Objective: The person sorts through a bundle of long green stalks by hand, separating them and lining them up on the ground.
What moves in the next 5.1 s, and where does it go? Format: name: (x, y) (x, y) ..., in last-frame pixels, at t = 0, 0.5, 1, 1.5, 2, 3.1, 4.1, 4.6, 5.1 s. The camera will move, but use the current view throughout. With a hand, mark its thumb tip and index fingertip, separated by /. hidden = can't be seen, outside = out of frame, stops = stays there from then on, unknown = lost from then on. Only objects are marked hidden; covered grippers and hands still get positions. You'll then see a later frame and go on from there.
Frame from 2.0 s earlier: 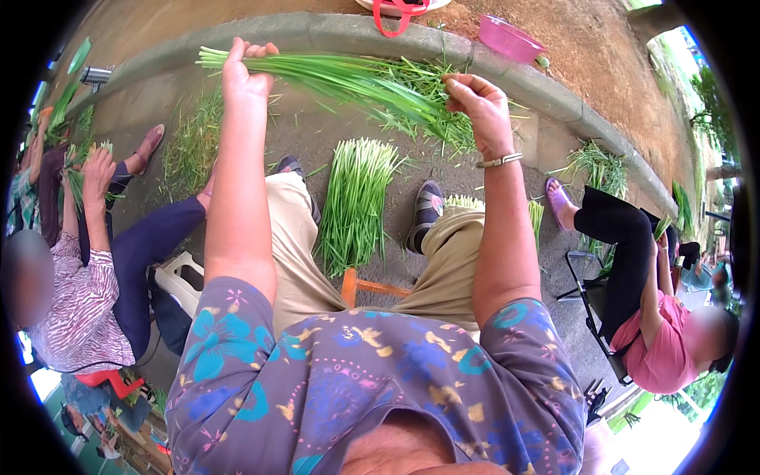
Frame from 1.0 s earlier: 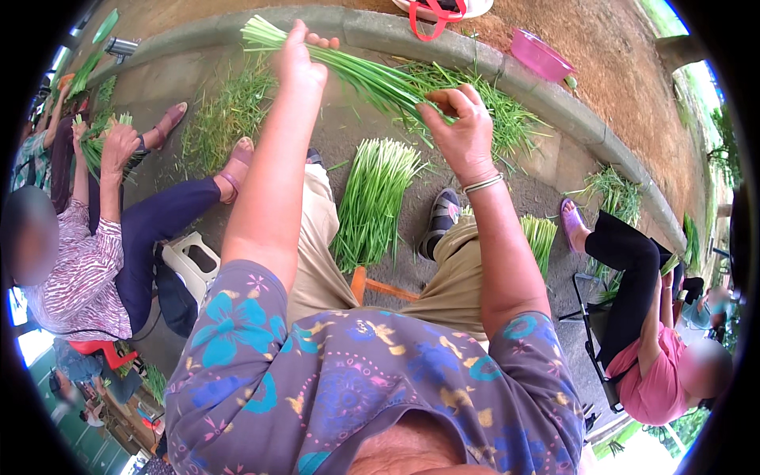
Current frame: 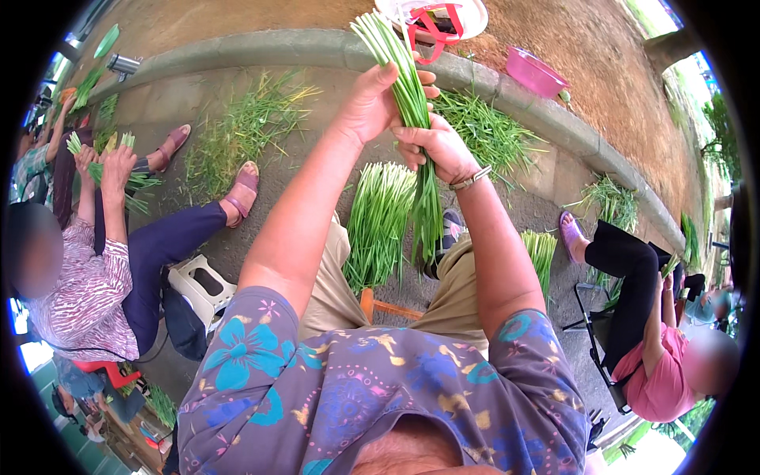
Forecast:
bundle of long green stalks: (413, 109) (398, 116) (384, 113) (390, 116) (393, 132) (401, 148) stops
left hand: (392, 63)/(420, 58) (379, 55)/(393, 62) (358, 48)/(368, 56) (392, 60)/(396, 71) (408, 68)/(402, 86) (427, 81)/(433, 105) (399, 71)/(448, 98) (437, 113)/(441, 106) (444, 121)/(442, 116)
right hand: (398, 131)/(398, 130) (390, 145)/(393, 135) (419, 114)/(422, 114) (401, 128)/(406, 119) (419, 116)/(415, 119) (424, 108)/(424, 105) (528, 100)/(533, 91) (432, 100)/(436, 92) (451, 95)/(450, 97)

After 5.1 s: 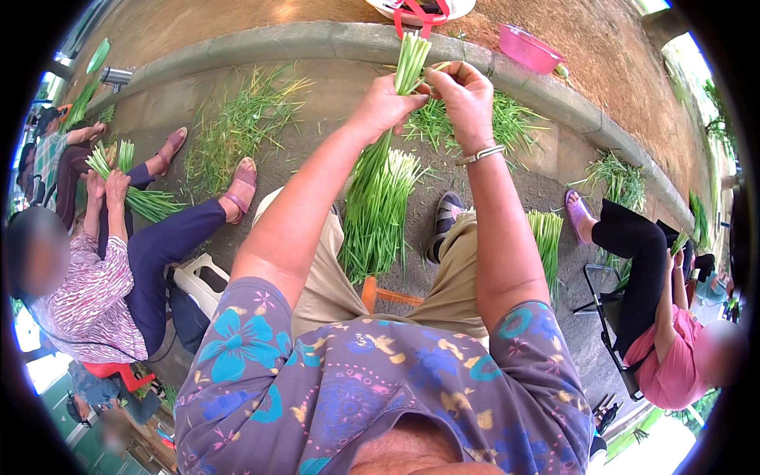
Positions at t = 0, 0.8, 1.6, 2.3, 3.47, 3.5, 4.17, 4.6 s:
bundle of long green stalks: (385, 131) (381, 121) (367, 101) (377, 104) (360, 106) (358, 104) (360, 110) (354, 115)
left hand: (428, 98)/(427, 93) (381, 52)/(395, 57) (338, 38)/(345, 36) (363, 46)/(367, 55) (340, 39)/(348, 43) (339, 38)/(345, 44) (327, 37)/(331, 43) (311, 35)/(314, 44)
right hand: (431, 70)/(431, 73) (428, 72)/(430, 70) (389, 107)/(391, 101) (373, 123)/(395, 83) (398, 92)/(398, 81) (407, 88)/(405, 79) (412, 102)/(409, 100) (396, 116)/(398, 111)

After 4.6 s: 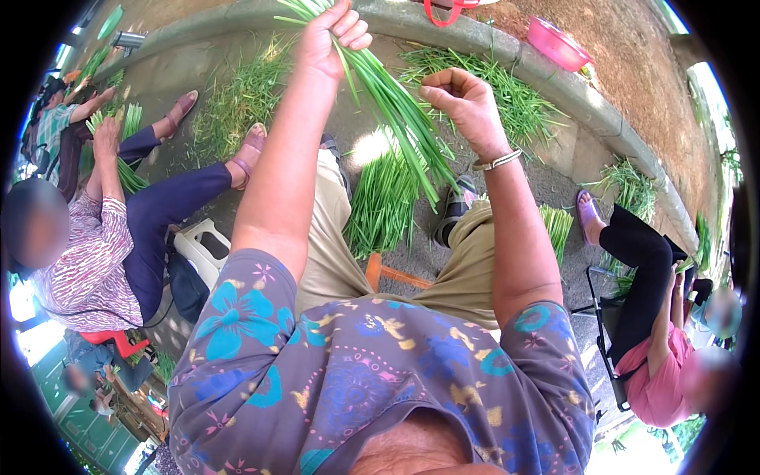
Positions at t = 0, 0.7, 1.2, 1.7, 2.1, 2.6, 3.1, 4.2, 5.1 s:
bundle of long green stalks: (380, 85) (378, 81) (386, 77) (400, 82) (397, 83) (395, 95) (392, 100) (397, 103) (406, 112)
left hand: outside/(344, 9) (364, 3)/(369, 10) (370, 8)/(377, 12) (406, 23)/(414, 28) (407, 25)/(413, 33) (401, 16)/(419, 41) (423, 42)/(425, 52) (425, 49)/(428, 66) (448, 66)/(447, 74)
right hand: (425, 91)/(427, 86) (427, 91)/(429, 95) (453, 67)/(459, 64) (413, 78)/(417, 77) (429, 73)/(426, 73) (436, 63)/(437, 66) (426, 71)/(438, 61) (529, 51)/(532, 55) (457, 56)/(455, 59)

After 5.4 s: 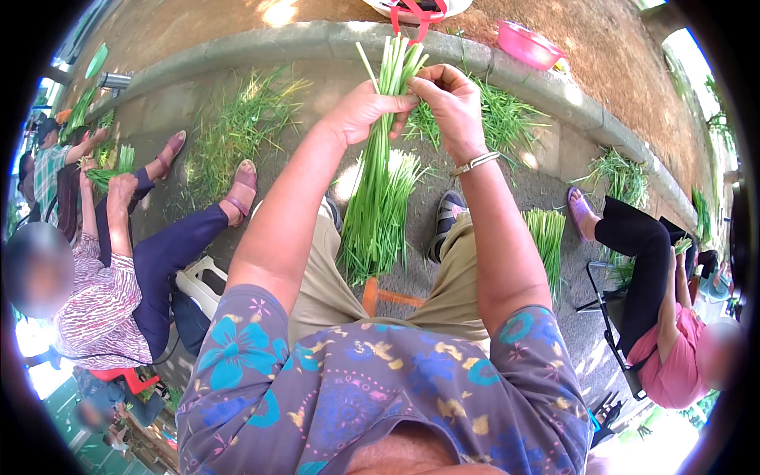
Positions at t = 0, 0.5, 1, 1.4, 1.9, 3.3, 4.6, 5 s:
bundle of long green stalks: (379, 142) (379, 148) (367, 125) (382, 133) (381, 126) (371, 106) (345, 111) (356, 110)
left hand: (415, 98)/(414, 102) (420, 101)/(420, 105) (368, 50)/(359, 63) (375, 53)/(372, 65) (377, 65)/(379, 65) (345, 42)/(342, 53) (299, 42)/(301, 52) (306, 40)/(316, 47)
right hand: (414, 79)/(418, 80) (411, 78)/(415, 80) (399, 86)/(406, 85) (369, 111)/(387, 111) (384, 104)/(391, 107) (365, 128)/(392, 79) (383, 87)/(385, 78) (387, 84)/(386, 79)

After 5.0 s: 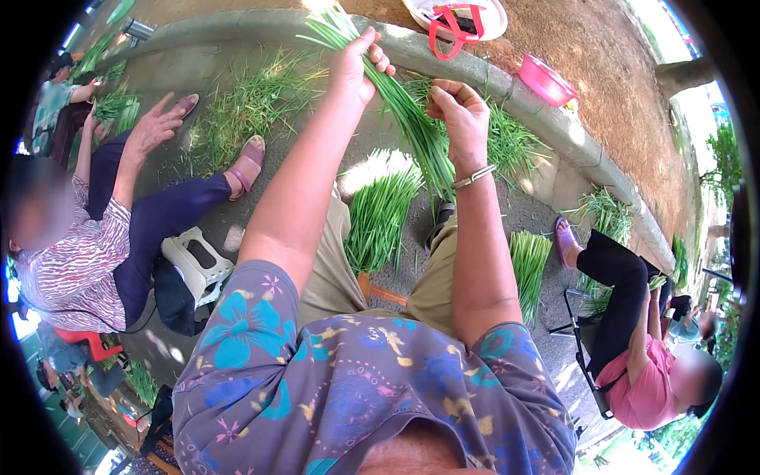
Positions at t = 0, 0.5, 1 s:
bundle of long green stalks: (401, 104) (391, 90) (395, 111)
left hand: (372, 29)/(377, 38) (356, 30)/(356, 41) (398, 40)/(391, 58)
right hand: (437, 88)/(435, 84) (406, 104)/(413, 100) (404, 101)/(407, 105)

